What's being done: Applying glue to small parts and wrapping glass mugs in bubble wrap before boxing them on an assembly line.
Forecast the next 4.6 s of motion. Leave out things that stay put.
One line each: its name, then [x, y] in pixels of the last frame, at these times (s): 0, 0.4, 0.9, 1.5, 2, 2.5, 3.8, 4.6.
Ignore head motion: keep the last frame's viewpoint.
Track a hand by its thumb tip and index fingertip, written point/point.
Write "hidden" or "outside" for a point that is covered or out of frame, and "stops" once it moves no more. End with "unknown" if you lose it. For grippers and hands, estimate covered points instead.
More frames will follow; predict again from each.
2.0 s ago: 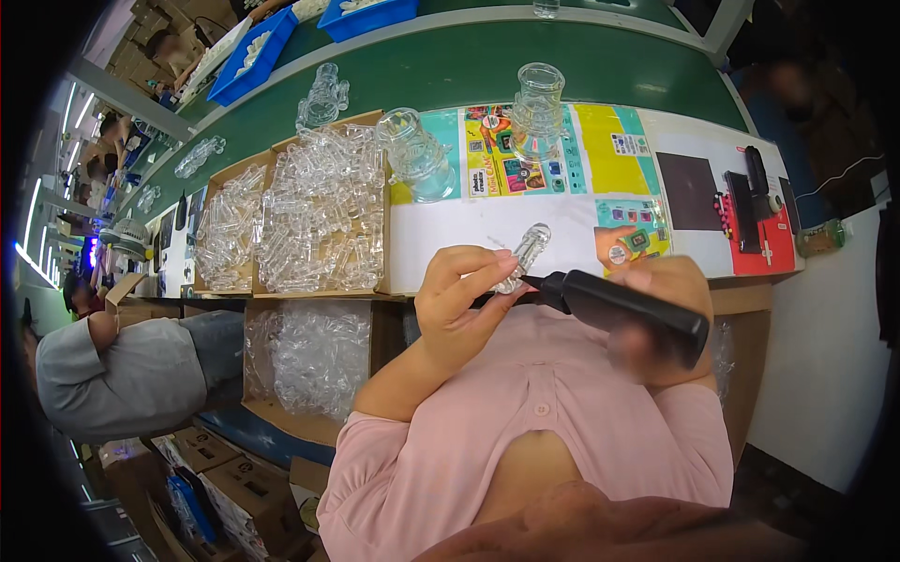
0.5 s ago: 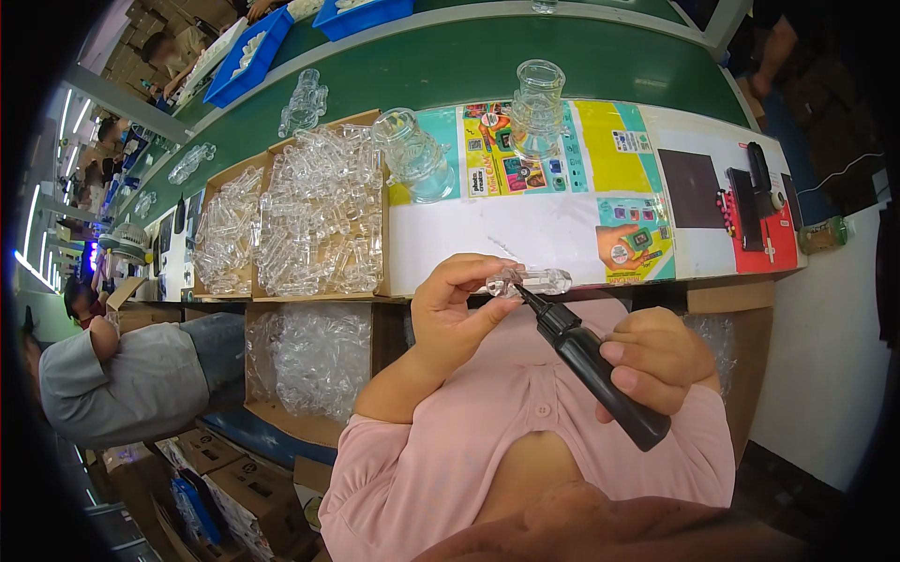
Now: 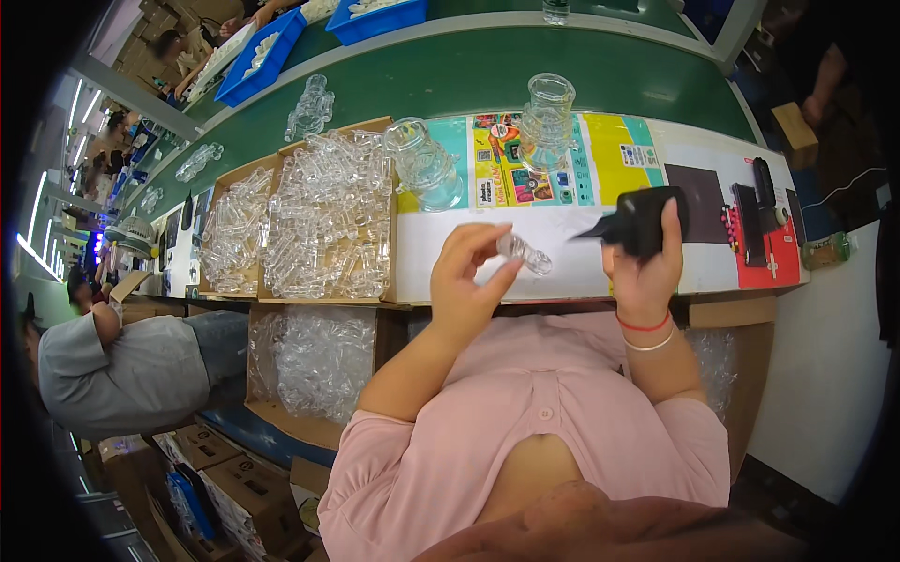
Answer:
black glue bottle: [640, 222] [642, 224] [631, 223] [641, 235] [670, 251] [657, 328] [641, 376] [643, 386]
clear plastic arm piece: [526, 254] [519, 182] [503, 197] stops
clear plastic arm piece: hidden hidden [324, 223] [343, 216] [554, 259] [557, 268] [550, 283] [565, 323]
left hand: [518, 260]/[505, 226] [519, 190]/[503, 170] [334, 221]/[324, 210] [359, 223]/[342, 210] [534, 284]/[529, 253] [538, 315]/[523, 277] [529, 315]/[533, 287] [536, 344]/[537, 295]
right hand: [677, 206]/[652, 198] [658, 209]/[643, 204] [645, 203]/[629, 203] [661, 214]/[638, 213] [707, 233]/[676, 212] [672, 349]/[672, 280] [622, 406]/[651, 353] [620, 423]/[664, 377]

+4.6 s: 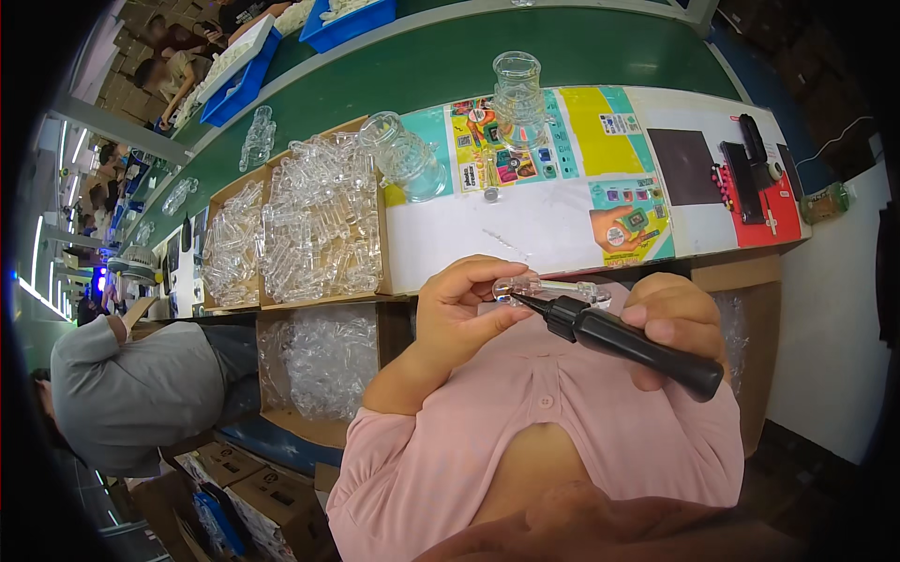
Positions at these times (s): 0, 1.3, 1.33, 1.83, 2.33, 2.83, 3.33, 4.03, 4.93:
black glue bottle: [633, 346] [614, 345] [617, 339] [637, 222] [673, 165] [696, 143] [690, 122] [680, 122] [680, 122]
clear plastic arm piece: [551, 291] [541, 267] [542, 268] [540, 271] [551, 248] [540, 246] [537, 244] [564, 232] [623, 223]
clear figure-shaped mug: [519, 100] [519, 100] [519, 100] [519, 100] [519, 100] [519, 100] [519, 100] [519, 100] [559, 183]
left hand: [525, 315]/[520, 265] [518, 300]/[501, 258] [519, 301]/[503, 259] [524, 297]/[510, 252] [524, 249]/[508, 219] [523, 232]/[518, 209] [518, 231]/[513, 209] [553, 220]/[550, 221] [568, 255]/[523, 160]
right hand: [615, 388]/[651, 333] [607, 382]/[638, 344] [609, 373]/[642, 332] [683, 204]/[650, 167] [695, 158]/[686, 137] [705, 152]/[697, 140] [683, 124]/[696, 117] [587, 227]/[585, 186] [637, 224]/[639, 182]

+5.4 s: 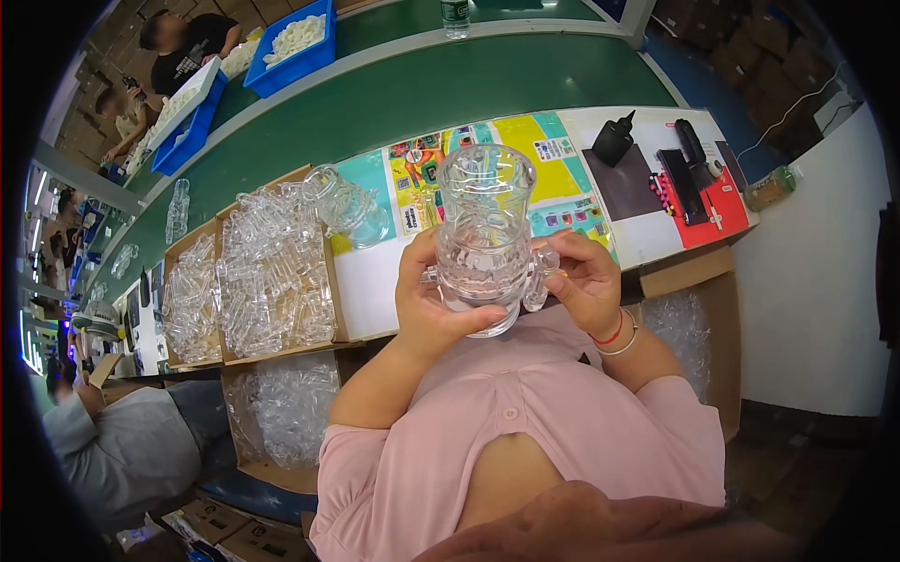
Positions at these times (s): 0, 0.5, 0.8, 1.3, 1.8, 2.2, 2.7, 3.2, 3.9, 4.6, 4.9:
clear plastic arm piece: [427, 211] [427, 211] [427, 211] [427, 211] [427, 211] [448, 219] [490, 279] [511, 309] [525, 296] [325, 148] [285, 120]
clear plastic arm piece: [540, 277] [489, 262] [460, 253] [415, 241] [410, 274] [407, 298] [402, 330] [409, 342] [431, 318] [285, 179] [257, 150]
clear figure-shaped mug: [484, 244] [532, 345] [537, 430] [403, 290] [370, 295] [368, 281] [429, 280] [444, 300] [472, 265] [303, 246] [264, 119]
left hand: [499, 317]/[447, 234] [516, 400]/[503, 290] [510, 439]/[548, 381] [452, 382]/[396, 284] [365, 329]/[364, 282] [389, 321]/[359, 274] [447, 333]/[409, 270] [453, 354]/[427, 279] [488, 329]/[476, 271] [315, 260]/[297, 228] [272, 118]/[255, 121]
right hand: [549, 281]/[552, 240] [613, 292]/[543, 243] [591, 406]/[518, 406] [448, 319]/[452, 248] [438, 199]/[418, 182] [468, 221]/[455, 212] [499, 273]/[475, 254] [514, 321]/[480, 253] [514, 193]/[465, 203] [525, 253]/[518, 221] [530, 277]/[529, 255]

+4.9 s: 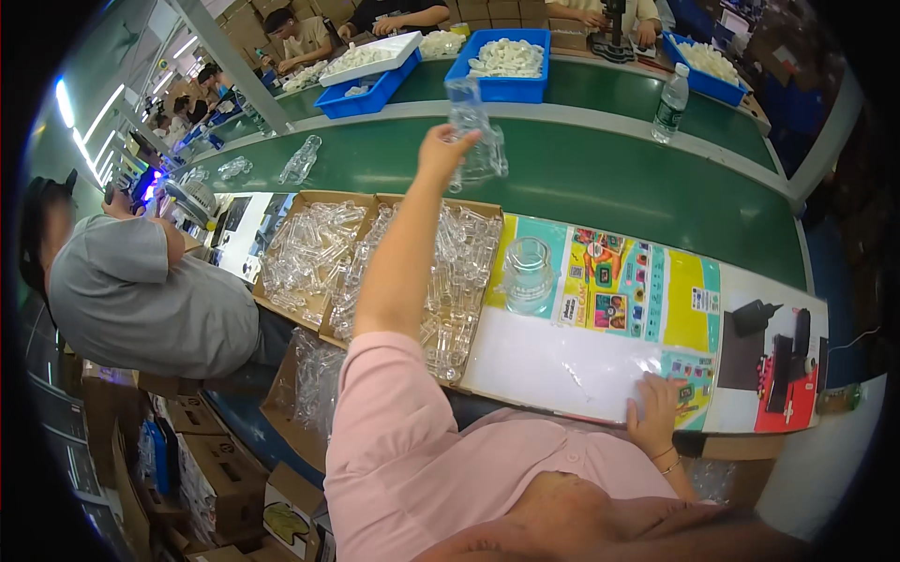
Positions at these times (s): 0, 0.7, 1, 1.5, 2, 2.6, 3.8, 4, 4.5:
black glue bottle: [752, 318] [752, 318] [752, 318] [752, 318] [752, 318] [752, 318] [694, 390] [695, 384] [744, 392]
clear plastic arm piece: [498, 152] [479, 173] stops
clear plastic arm piece: [456, 163] [437, 168] stops
clear figure-shaped mug: [474, 136] [461, 161] stops
clear plastic arm piece: hidden hidden hidden hidden hidden [496, 364] [552, 377] [550, 369] [604, 398]
left hand: [477, 136]/[455, 127] [450, 236]/[443, 212] [447, 293]/[444, 257] [328, 262]/[320, 249] [318, 257]/[311, 248] [469, 372]/[464, 353] [553, 394]/[555, 365] [550, 390]/[553, 352] [587, 420]/[598, 391]
right hand: [635, 404]/[644, 386] [643, 404]/[647, 389] [644, 402]/[646, 387] [647, 402]/[650, 387] [635, 401]/[639, 388] [711, 363]/[744, 353] [684, 405]/[702, 380] [690, 400]/[711, 373] [773, 384]/[760, 367]

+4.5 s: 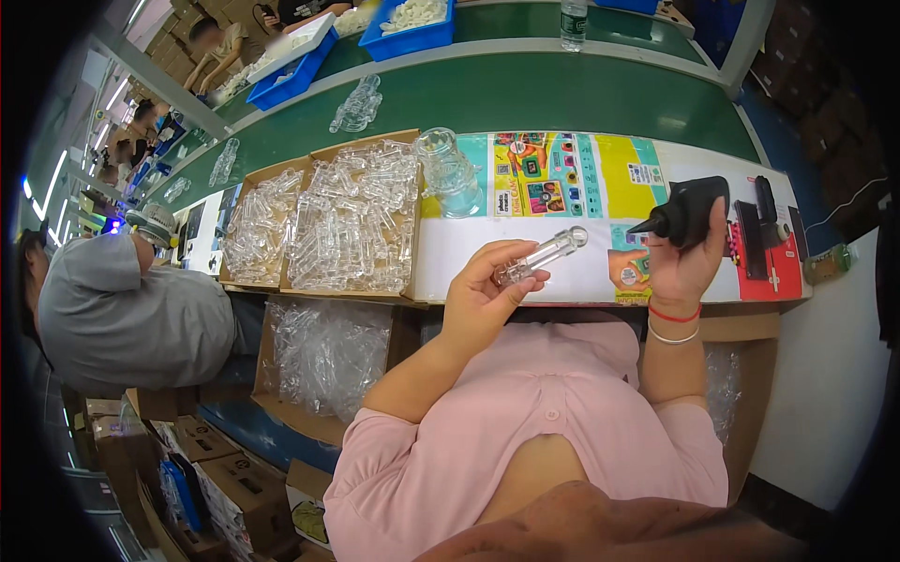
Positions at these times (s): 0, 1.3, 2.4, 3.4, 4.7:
black glue bottle: [689, 211] [626, 285] [624, 357] [588, 376] [636, 230]
clear plastic arm piece: [541, 256] [550, 274] [531, 304] [539, 290] [533, 251]
left hand: [531, 283]/[532, 249] [531, 312]/[522, 283] [528, 326]/[518, 283] [526, 314]/[502, 282] [531, 260]/[520, 228]
right hand: [724, 206]/[703, 191] [643, 297]/[639, 255] [613, 394]/[645, 351] [584, 395]/[608, 382] [664, 221]/[648, 211]

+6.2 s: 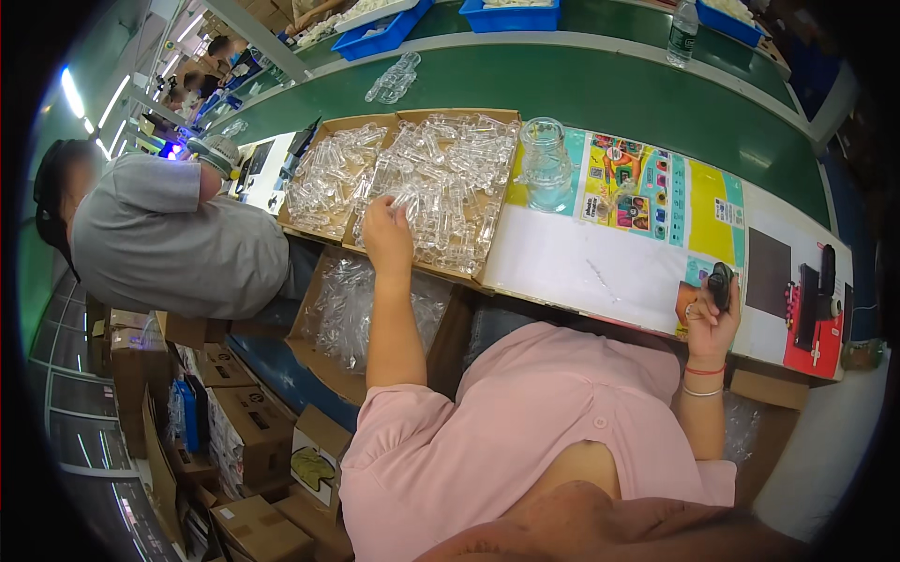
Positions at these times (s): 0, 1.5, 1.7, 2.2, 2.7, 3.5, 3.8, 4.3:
black glue bottle: [720, 287] [725, 318] [717, 334] [702, 356] [707, 337] [664, 403] [688, 401] [687, 391]
clear plastic arm piece: [404, 198] [635, 289] [636, 288] [638, 287] [637, 294] [626, 303] [627, 328] [613, 327]
left hand: [408, 209]/[395, 202] [608, 315]/[607, 287] [609, 316]/[604, 290] [612, 329]/[596, 298] [605, 329]/[599, 308] [600, 319]/[607, 300] [600, 340]/[599, 297] [601, 348]/[599, 308]
right hand: [735, 281]/[723, 270] [754, 323]/[734, 290] [738, 346]/[733, 305] [698, 376]/[720, 328] [721, 345]/[722, 308] [649, 417]/[684, 402] [674, 429]/[715, 394] [685, 417]/[718, 382]

